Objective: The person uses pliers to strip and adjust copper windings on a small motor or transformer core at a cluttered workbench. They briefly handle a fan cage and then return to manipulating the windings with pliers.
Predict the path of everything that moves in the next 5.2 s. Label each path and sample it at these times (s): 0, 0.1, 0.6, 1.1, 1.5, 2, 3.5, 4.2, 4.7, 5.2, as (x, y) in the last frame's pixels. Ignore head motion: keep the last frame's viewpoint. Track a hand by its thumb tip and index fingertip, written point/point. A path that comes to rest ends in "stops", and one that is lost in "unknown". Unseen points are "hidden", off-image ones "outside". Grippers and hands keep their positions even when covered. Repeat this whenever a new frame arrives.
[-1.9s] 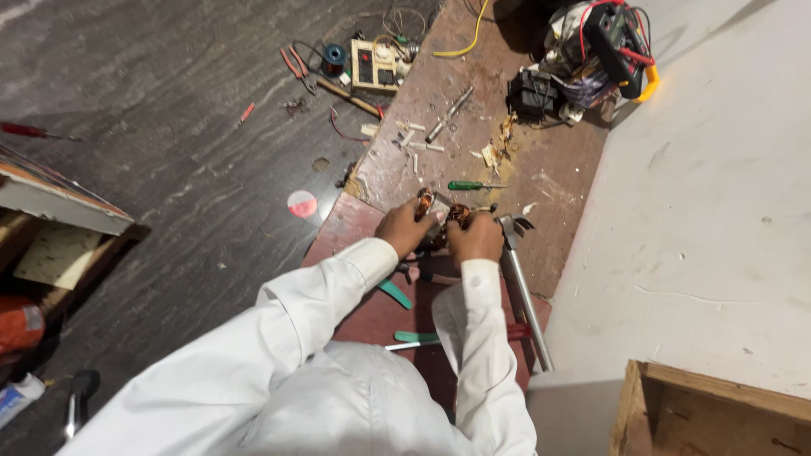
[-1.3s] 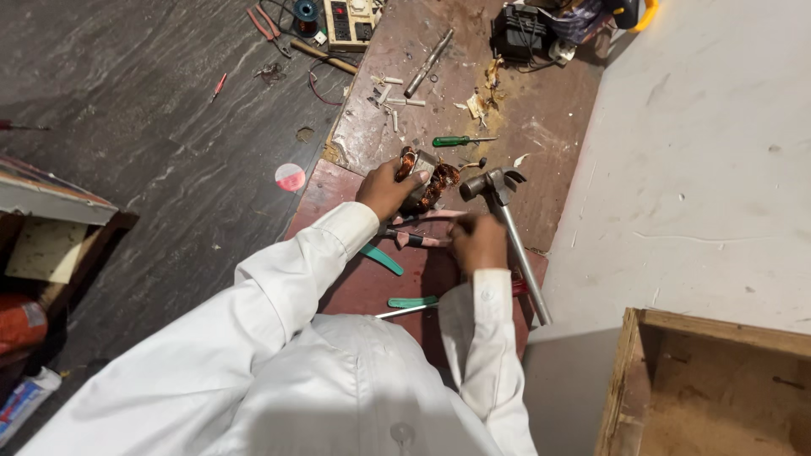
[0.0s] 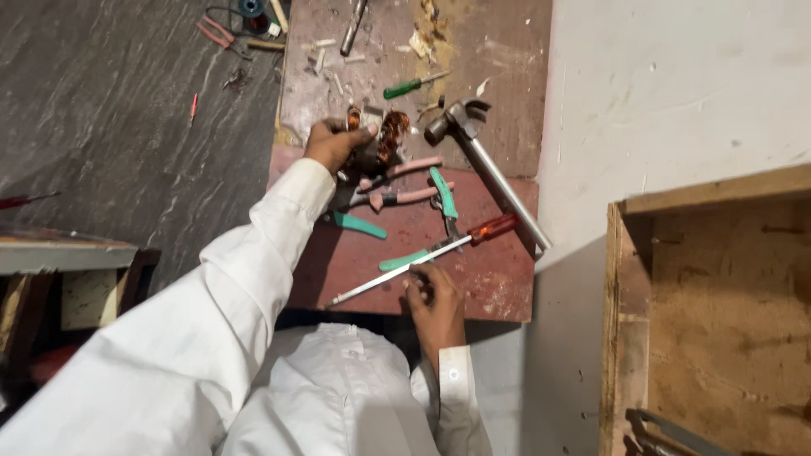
small motor stator with copper windings: (373, 142) (374, 149) (405, 143) (425, 163) (428, 155) (423, 158) (442, 181) (449, 183) stops
teal-handled wire cutters: (345, 222) (345, 222) (345, 222) (345, 222) (345, 222) (391, 266) (445, 323) (458, 263) (471, 245) (485, 232)
left hand: (369, 138)/(350, 133) (371, 139)/(351, 135) (410, 144)/(392, 141) (421, 157)/(431, 156) (423, 157)/(433, 154) (417, 162)/(416, 151) (462, 166)/(480, 133) stops
right hand: (409, 286)/(414, 273) (402, 287)/(407, 272) (390, 299)/(399, 286) (403, 261)/(416, 254) (414, 244)/(430, 241) (414, 258)/(431, 265) (445, 337)/(444, 288) (445, 270)/(453, 232) (457, 262)/(471, 227) (469, 244)/(460, 233)

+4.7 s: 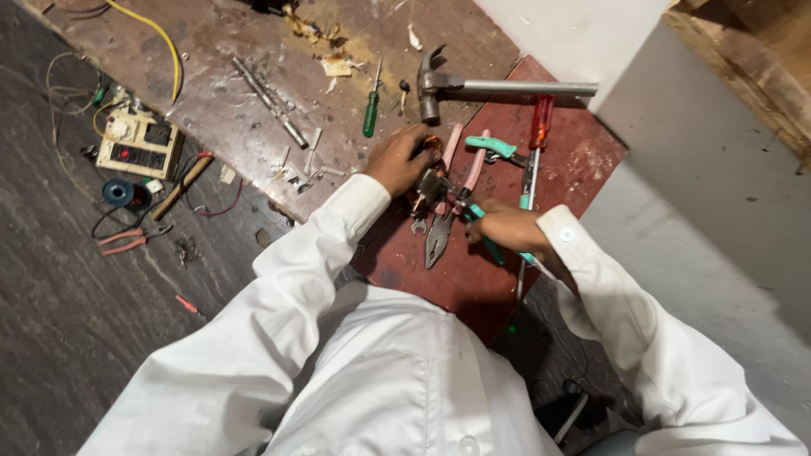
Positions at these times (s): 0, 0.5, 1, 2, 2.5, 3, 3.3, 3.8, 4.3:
small motor stator with copper windings: (428, 181) (429, 181) (423, 187) (422, 188) (424, 194) (425, 204) (432, 199) (428, 208) (437, 214)
teal-handled wire cutters: (474, 214) (475, 200) (459, 204) (464, 208) (474, 211) (455, 235) (462, 232) (455, 243) (458, 236)
left hand: (428, 153)/(424, 126) (428, 154)/(423, 128) (425, 157)/(423, 138) (425, 162)/(425, 140) (428, 167)/(426, 151) (430, 179)/(432, 164) (433, 176)/(436, 166) (442, 186)/(443, 178) (448, 190)/(448, 183)
right hand: (473, 236)/(467, 203) (473, 216)/(461, 212) (470, 228)/(440, 200) (475, 229)/(459, 200) (482, 225)/(459, 208) (455, 265)/(440, 248) (451, 271)/(429, 242) (454, 267)/(443, 245) (457, 262)/(450, 231)

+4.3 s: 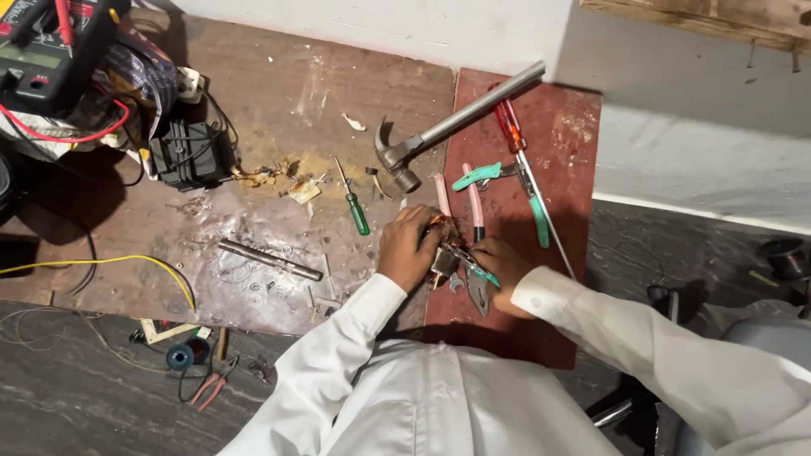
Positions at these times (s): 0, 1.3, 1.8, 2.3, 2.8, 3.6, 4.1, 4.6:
teal-handled wire cutters: (476, 267) (477, 282) (482, 279) (488, 288) (475, 291) (478, 272) (476, 274) (481, 278)
left hand: (443, 227)/(440, 219) (444, 231)/(443, 217) (447, 238)/(444, 230) (441, 241)/(441, 229) (441, 243)/(443, 229) (445, 238)/(446, 227) (436, 233)/(431, 218) (432, 241)/(428, 229)
right hand: (491, 280)/(468, 255) (484, 297)/(473, 268) (490, 291)/(475, 275) (497, 307)/(481, 286) (495, 323)/(473, 312) (496, 290)/(488, 280) (497, 285)/(479, 260) (516, 299)/(491, 282)

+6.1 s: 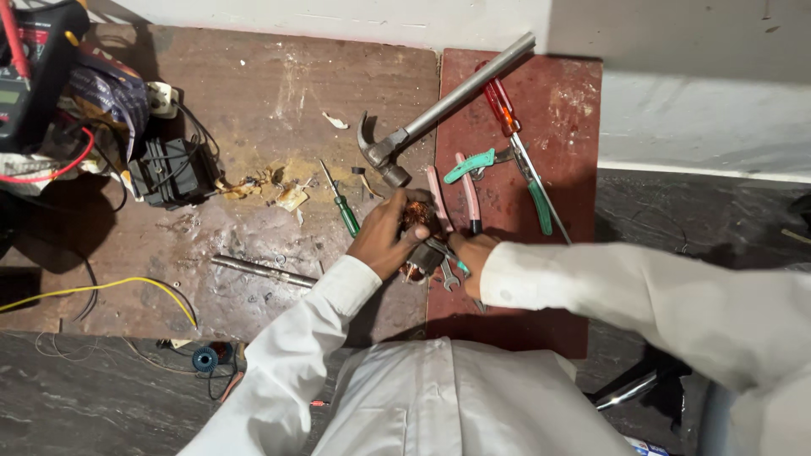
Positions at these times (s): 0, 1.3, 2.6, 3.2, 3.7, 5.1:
teal-handled wire cutters: (457, 262) (469, 261) (482, 267) (477, 233) (488, 245) (483, 245)
left hand: (425, 229)/(416, 202) (402, 194)/(416, 204) (434, 218)/(429, 217) (424, 224)/(423, 202) (409, 215)/(409, 202) (423, 230)/(408, 227)
right hand: (477, 277)/(462, 236) (475, 268)/(471, 238) (512, 289)/(481, 279) (510, 252)/(486, 233) (503, 255)/(471, 227) (478, 258)/(477, 238)

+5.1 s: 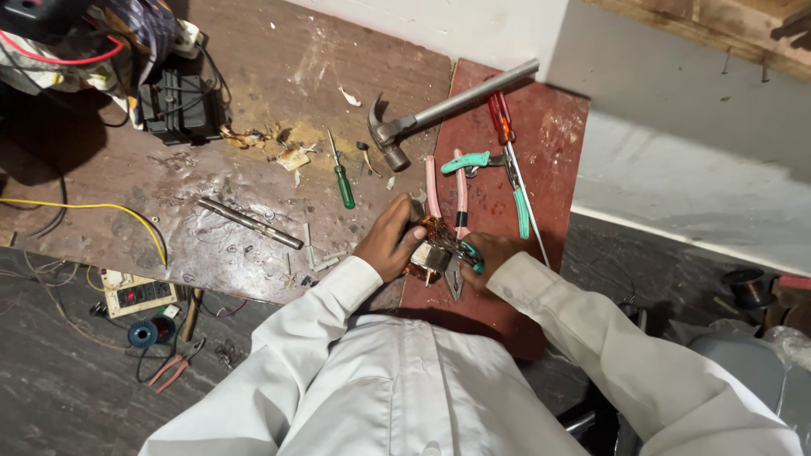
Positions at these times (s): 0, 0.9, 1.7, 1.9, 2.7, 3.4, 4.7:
teal-handled wire cutters: (470, 253) (471, 254) (479, 244) (494, 252) (469, 245) hidden (442, 257)
left hand: (425, 226)/(409, 223) (426, 224)/(411, 223) (428, 228)/(415, 222) (427, 229)/(413, 223) (424, 230)/(413, 220) (422, 232)/(414, 220) (419, 237)/(433, 200)
right hand: (463, 265)/(465, 246) (484, 270)/(487, 255) (504, 263)/(465, 237) (508, 263)/(488, 254) (487, 255)/(473, 244) (486, 248)/(475, 236) (459, 272)/(446, 241)

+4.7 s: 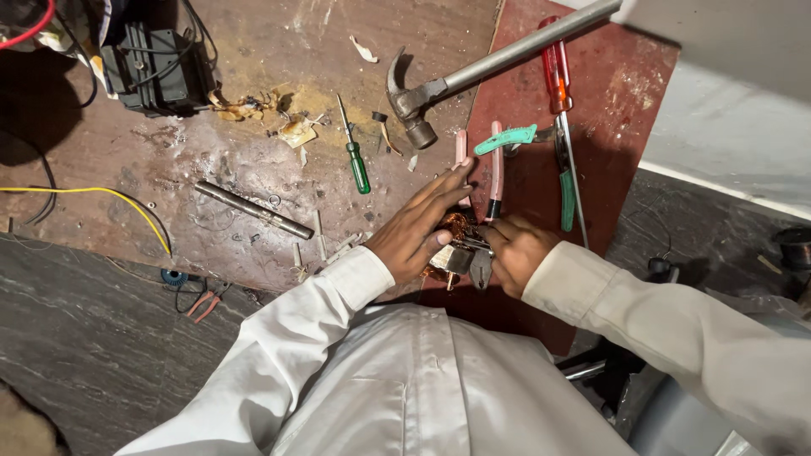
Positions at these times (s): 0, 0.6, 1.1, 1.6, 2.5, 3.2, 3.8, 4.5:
small motor stator with copper windings: (451, 255) (452, 248) (462, 239) (471, 244) (452, 229) (459, 231) (454, 230) (452, 229)
teal-handled wire cutters: (479, 243) (479, 244) (492, 228) (514, 231) (495, 221) (497, 227) (494, 225) (497, 238)
left hand: (456, 234)/(471, 186) (442, 231)/(463, 174) (456, 215)/(465, 168) (459, 213)/(452, 191) (435, 181)/(436, 188) (439, 179)/(435, 188) (438, 180)/(436, 189) (445, 174)/(442, 182)
right hand: (498, 260)/(483, 225) (493, 252)/(485, 222) (501, 242)/(493, 220) (517, 241)/(499, 210) (491, 240)/(485, 209) (491, 246)/(485, 210) (495, 246)/(487, 212) (514, 256)/(496, 234)

